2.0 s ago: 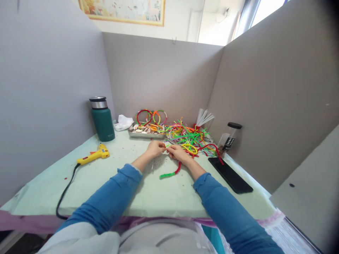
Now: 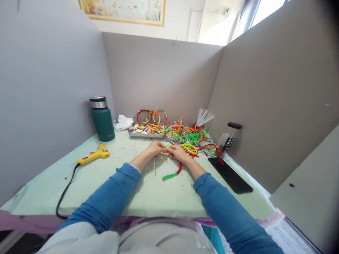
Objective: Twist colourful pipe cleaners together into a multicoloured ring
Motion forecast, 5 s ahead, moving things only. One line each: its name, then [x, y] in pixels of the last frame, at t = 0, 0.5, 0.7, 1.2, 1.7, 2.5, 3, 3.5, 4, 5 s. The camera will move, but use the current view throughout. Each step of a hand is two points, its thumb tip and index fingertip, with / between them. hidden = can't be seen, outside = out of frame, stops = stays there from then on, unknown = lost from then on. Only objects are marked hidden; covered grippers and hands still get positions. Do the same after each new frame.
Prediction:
left hand: [170, 150]/[168, 151] [167, 150]/[166, 150] [166, 150]/[166, 150] [167, 150]/[166, 150] [165, 149]/[165, 150] [167, 149]/[166, 149] [167, 148]/[166, 148] [167, 148]/[165, 144] [168, 149]/[165, 150] [167, 147]/[166, 150]

